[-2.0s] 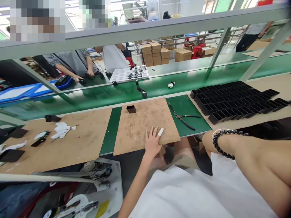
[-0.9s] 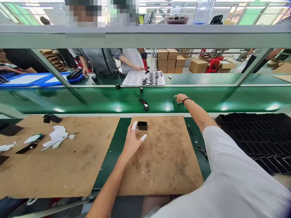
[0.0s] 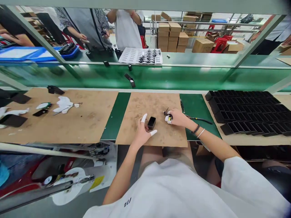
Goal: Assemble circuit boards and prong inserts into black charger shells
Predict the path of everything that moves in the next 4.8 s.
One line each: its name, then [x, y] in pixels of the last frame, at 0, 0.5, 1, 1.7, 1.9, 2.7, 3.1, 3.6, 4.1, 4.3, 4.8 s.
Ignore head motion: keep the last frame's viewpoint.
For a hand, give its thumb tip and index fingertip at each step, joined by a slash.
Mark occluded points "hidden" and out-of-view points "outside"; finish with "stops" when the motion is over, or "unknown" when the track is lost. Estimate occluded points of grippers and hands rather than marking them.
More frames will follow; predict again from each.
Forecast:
black charger shell: [151, 123] [159, 123] [162, 127] [168, 133] [168, 135] [168, 136] [170, 143] [169, 140] [169, 140] [169, 139] [167, 143]
green circuit board with black prong insert: [169, 118] [174, 119] [182, 133] [180, 135] [181, 139] [177, 138] [178, 145] [174, 142] [174, 141] [174, 141] [166, 137]
left hand: [155, 129]/[146, 114] [161, 130]/[157, 117] [166, 138]/[155, 135] [176, 139]/[173, 122] [177, 140]/[176, 124] [176, 141]/[176, 126] [182, 151]/[179, 132] [180, 148]/[175, 129] [178, 145]/[176, 130] [176, 144]/[174, 129] [169, 156]/[169, 133]
right hand: [169, 121]/[167, 117] [176, 118]/[172, 118] [185, 136]/[184, 132] [177, 144]/[184, 128] [177, 148]/[185, 131] [174, 150]/[183, 133] [177, 155]/[183, 140] [174, 152]/[179, 136] [172, 154]/[179, 135] [173, 150]/[178, 135] [174, 134]/[171, 126]

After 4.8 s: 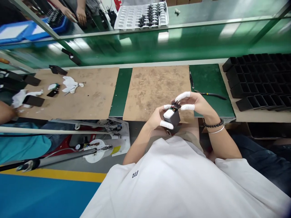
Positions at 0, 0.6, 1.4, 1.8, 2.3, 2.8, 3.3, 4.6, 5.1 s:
black charger shell: [172, 119] [162, 104] [169, 91] [157, 97] [146, 98] [156, 91] [177, 39] [165, 42] [165, 42]
green circuit board with black prong insert: hidden [161, 101] [168, 88] [167, 87] [165, 85] [162, 83] [176, 35] [165, 36] [165, 36]
left hand: [174, 131]/[175, 109] [166, 108]/[166, 101] [162, 114]/[158, 107] [173, 115]/[164, 101] [175, 114]/[164, 101] [169, 113]/[161, 98] [171, 112]/[169, 102] [171, 118]/[176, 111] [163, 121]/[172, 114]
right hand: [180, 109]/[177, 101] [166, 107]/[165, 106] [171, 102]/[171, 96] [170, 106]/[174, 104] [171, 105]/[169, 106] [165, 107]/[164, 105] [174, 47]/[178, 39] [197, 99]/[196, 97] [199, 99]/[199, 97]

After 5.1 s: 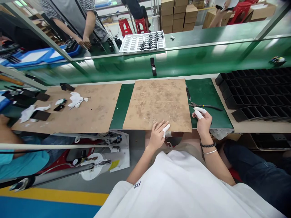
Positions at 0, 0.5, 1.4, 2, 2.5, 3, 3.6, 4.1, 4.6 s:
row of black charger shells: [245, 113] [245, 113] [245, 113] [247, 114] [252, 112] [151, 93] [138, 88] stops
black charger shell: hidden hidden hidden hidden hidden [148, 101] [136, 96] stops
green circuit board with black prong insert: [277, 61] [277, 61] [277, 61] [277, 61] [277, 61] [277, 61] [277, 61] [227, 59] [191, 57]
left hand: [162, 133]/[171, 125] [166, 130]/[171, 124] [168, 130]/[171, 123] [168, 131]/[170, 123] [169, 130]/[171, 123] stops
right hand: [195, 111]/[194, 109] [192, 111]/[190, 110] [247, 117]/[254, 113] [238, 110]/[264, 103] [248, 113]/[278, 100] [151, 97]/[146, 75] [147, 85]/[145, 70] unknown

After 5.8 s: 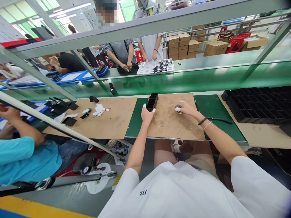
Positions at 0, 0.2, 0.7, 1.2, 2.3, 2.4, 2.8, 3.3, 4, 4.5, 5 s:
black charger shell: [150, 108] [150, 110] [162, 126] [163, 126] [164, 126] [165, 125] [167, 122] [175, 123] [180, 128] [180, 130] [180, 131]
green circuit board with black prong insert: [179, 109] [179, 111] [181, 111] hidden [183, 124] [181, 122] [185, 122] [186, 120] [187, 130] [188, 131] [187, 132]
left hand: [154, 109]/[146, 104] [155, 112]/[150, 107] [166, 129]/[159, 120] [167, 130]/[159, 119] [170, 129]/[163, 120] [169, 126]/[164, 120] [173, 130]/[161, 117] [180, 131]/[173, 117] [190, 139]/[183, 119] [191, 141]/[185, 121] [192, 143]/[186, 122]
right hand: [177, 109]/[180, 103] [185, 109]/[187, 105] [181, 115]/[182, 111] unknown

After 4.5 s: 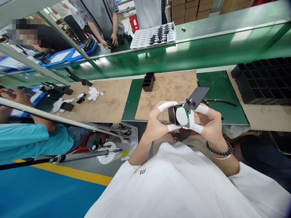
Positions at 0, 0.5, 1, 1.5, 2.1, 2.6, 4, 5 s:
black charger shell: [173, 114] [173, 116] [173, 118] [173, 118] [174, 119] [172, 115] [172, 111] [179, 110]
green circuit board with black prong insert: [183, 116] [181, 117] [180, 119] [180, 119] [174, 116] [176, 114] [173, 109] [180, 106]
left hand: [185, 126]/[179, 104] [185, 128]/[180, 105] [182, 128]/[178, 108] [181, 128]/[178, 107] [176, 127]/[174, 113] [178, 122]/[173, 109] [171, 117]/[167, 107] [173, 117]/[167, 105]
right hand: [182, 126]/[185, 107] [181, 126]/[184, 108] [179, 129]/[181, 113] [178, 128]/[181, 112] [178, 120]/[178, 105] [181, 114]/[181, 112] [171, 113]/[170, 109] [177, 113]/[180, 109]

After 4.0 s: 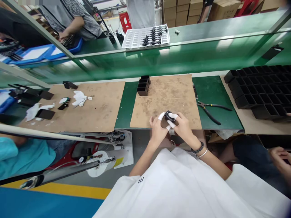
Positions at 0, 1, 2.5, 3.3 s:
black charger shell: [170, 117] [177, 116] [173, 123] [166, 116]
green circuit board with black prong insert: [170, 115] [178, 112] [185, 127] [169, 115]
left hand: [169, 123]/[164, 113] [171, 124]/[165, 111] [170, 128]/[167, 111] [162, 114]/[170, 112]
right hand: [170, 120]/[168, 116] [175, 119]/[178, 115] [185, 121]/[182, 122] [170, 128]/[171, 123]

